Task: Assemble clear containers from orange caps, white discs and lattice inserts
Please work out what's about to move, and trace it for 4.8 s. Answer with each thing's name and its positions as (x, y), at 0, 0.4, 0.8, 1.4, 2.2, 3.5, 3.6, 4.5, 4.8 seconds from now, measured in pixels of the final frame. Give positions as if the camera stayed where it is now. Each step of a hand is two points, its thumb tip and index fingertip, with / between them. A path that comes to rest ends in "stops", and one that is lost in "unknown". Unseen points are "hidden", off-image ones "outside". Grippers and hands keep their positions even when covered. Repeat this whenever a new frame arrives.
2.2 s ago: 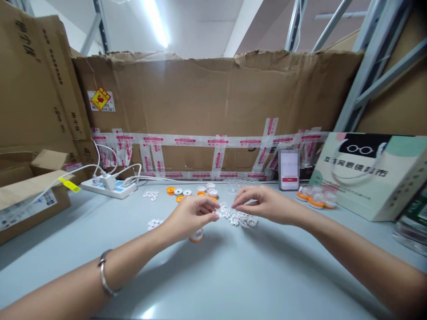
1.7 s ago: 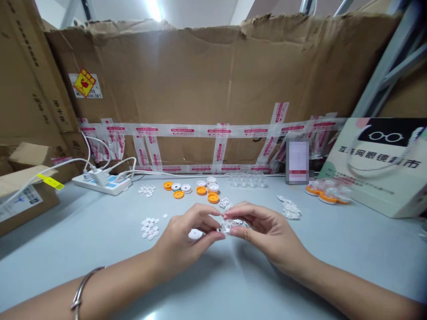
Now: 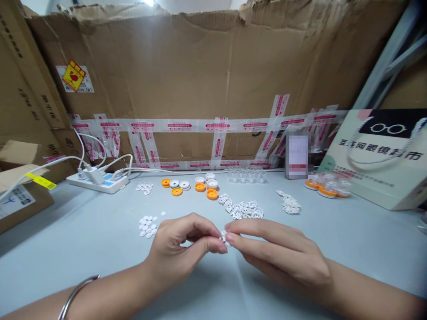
white lattice insert with stem: (224, 237) (224, 230) (226, 230) (218, 218) (226, 233) (224, 232) (224, 232) (226, 236) (228, 226)
white lattice insert: hidden hidden hidden (253, 204) (231, 225) (226, 229) (226, 229) (228, 235) (230, 225)
left hand: (222, 243)/(221, 245) (221, 238)/(219, 234) (214, 233)/(218, 235) (206, 223)/(209, 225) (219, 235)/(220, 241) (216, 233)/(219, 237) (216, 233)/(219, 238) (216, 237)/(221, 243) (215, 234)/(220, 235)
right hand: (248, 246)/(223, 242) (233, 232)/(221, 223) (235, 213)/(229, 205) (252, 202)/(252, 204) (237, 223)/(235, 229) (237, 239)/(223, 234) (236, 240)/(224, 235) (226, 244)/(221, 229) (227, 232)/(226, 219)

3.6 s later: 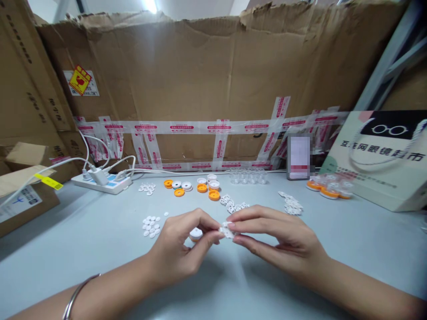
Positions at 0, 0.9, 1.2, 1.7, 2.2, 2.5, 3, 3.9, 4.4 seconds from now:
white lattice insert with stem: (225, 231) (228, 235) (230, 225) (226, 226) (226, 219) (226, 222) (224, 221) (224, 221) (224, 213)
white lattice insert: (228, 228) (230, 234) (232, 224) (227, 225) (227, 218) (228, 221) (226, 220) (224, 220) (224, 213)
left hand: (218, 232)/(221, 237) (218, 236)/(223, 242) (217, 233)/(222, 234) (217, 232)/(220, 237) (220, 234)/(223, 224) (225, 229)/(230, 221) (221, 228)/(228, 217) (221, 226)/(229, 219) (194, 253)/(196, 219)
right hand: (238, 238)/(226, 233) (228, 243)/(223, 228) (229, 231)/(228, 219) (230, 224)/(221, 214) (226, 221)/(226, 218) (225, 232)/(224, 218) (226, 228)/(223, 216) (226, 221)/(226, 216) (224, 214)/(227, 210)

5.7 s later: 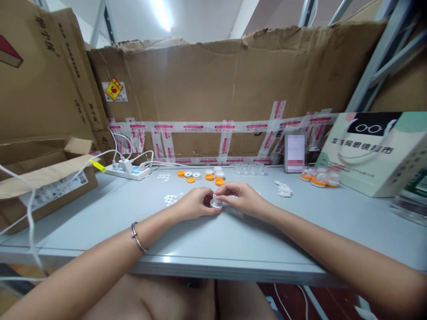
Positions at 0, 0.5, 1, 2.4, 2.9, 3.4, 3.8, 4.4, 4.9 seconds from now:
orange cap with white rim: (216, 204) (217, 207) (218, 208) (219, 211) (217, 204) (209, 213) (206, 215) stops
white lattice insert with stem: (216, 198) (216, 201) (217, 201) (218, 205) (215, 197) (206, 203) (208, 200) stops
clear plastic cup: hidden hidden hidden (260, 155) (217, 163) (220, 182) (213, 191) (209, 196) (208, 197)
left hand: (220, 211)/(215, 206) (222, 213)/(218, 208) (222, 212)/(215, 211) (224, 217)/(217, 210) (220, 209)/(217, 202) (216, 216)/(205, 201) (212, 215)/(205, 204) (211, 214)/(203, 206) (210, 215)/(204, 207)
right hand: (216, 199)/(215, 200) (216, 202)/(217, 202) (238, 172)/(236, 168) (255, 158)/(260, 148) (216, 172)/(216, 162) (225, 183)/(221, 172) (215, 197)/(209, 184) (212, 204)/(203, 190) (210, 205)/(202, 191)

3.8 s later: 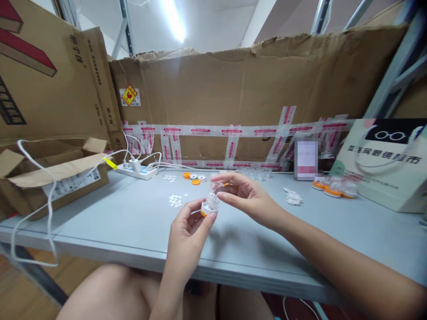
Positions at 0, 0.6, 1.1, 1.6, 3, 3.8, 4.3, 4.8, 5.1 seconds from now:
orange cap with white rim: (209, 212) (208, 210) (208, 210) (207, 212) (210, 215) (208, 216) (202, 209) (197, 208) (204, 212)
white lattice insert with stem: (212, 199) (212, 198) (211, 197) (210, 198) (211, 203) (210, 204) (202, 196) (197, 195) (206, 197)
clear plastic cup: (216, 189) (213, 194) (212, 195) (211, 198) (212, 200) (210, 202) (203, 194) (198, 193) (205, 197)
left hand: (215, 213)/(209, 203) (214, 212)/(207, 204) (213, 213)/(207, 205) (212, 213)/(208, 207) (213, 217)/(210, 210) (214, 217)/(210, 210) (202, 208)/(201, 205) (201, 208)/(195, 207) (207, 213)/(202, 211)
right hand: (218, 195)/(213, 182) (215, 202)/(207, 188) (213, 203)/(206, 189) (210, 204)/(212, 195) (218, 199)/(210, 193) (209, 208)/(213, 199) (220, 184)/(202, 182) (225, 175)/(207, 182) (218, 189)/(208, 183)

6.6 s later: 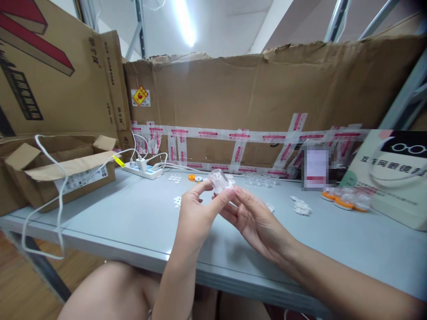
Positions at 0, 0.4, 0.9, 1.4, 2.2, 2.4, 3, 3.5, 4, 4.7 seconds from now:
orange cap with white rim: (225, 189) (236, 192) (230, 192) (229, 192) (229, 198) (227, 197) (299, 170) (321, 194) (319, 196) hidden
white lattice insert with stem: (220, 181) (231, 184) (223, 186) (223, 188) (228, 195) (226, 194) hidden hidden hidden hidden
clear plastic cup: (218, 180) (231, 183) (222, 184) (222, 187) (228, 194) (227, 194) (309, 165) (324, 186) hidden hidden
left hand: (231, 190)/(231, 185) (240, 191)/(241, 189) (232, 193)/(231, 186) (231, 194)/(234, 189) (231, 205)/(232, 185) (227, 205)/(229, 186) (232, 207)/(227, 191) (233, 209)/(233, 197) (235, 211)/(236, 198) (183, 172)/(182, 168)
right hand: (235, 188)/(231, 189) (241, 184)/(235, 192) (234, 191)/(233, 194) (232, 195)/(231, 193) (229, 189)/(228, 187) (230, 184)/(223, 191) (307, 159)/(299, 162) (317, 183)/(322, 184) (310, 179)/(321, 178) (293, 176)/(293, 177)

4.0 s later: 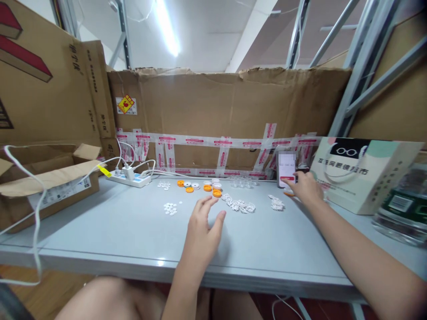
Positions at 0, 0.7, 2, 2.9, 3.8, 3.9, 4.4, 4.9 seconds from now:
large white disc: (187, 184) (187, 184) (188, 184) (210, 219) (210, 221) (209, 220) (205, 218) (206, 218)
left hand: (221, 211)/(222, 200) (172, 178)/(170, 174) (189, 184)/(189, 180) (201, 218)/(204, 223) (202, 224)/(208, 227) (191, 209)/(197, 206) (151, 200)/(154, 202) (152, 199)/(154, 202)
right hand: (282, 179)/(290, 178) (269, 177)/(269, 178) (265, 174)/(271, 184) (229, 191)/(232, 198) (209, 226)/(206, 220) (209, 222)/(206, 219) stops

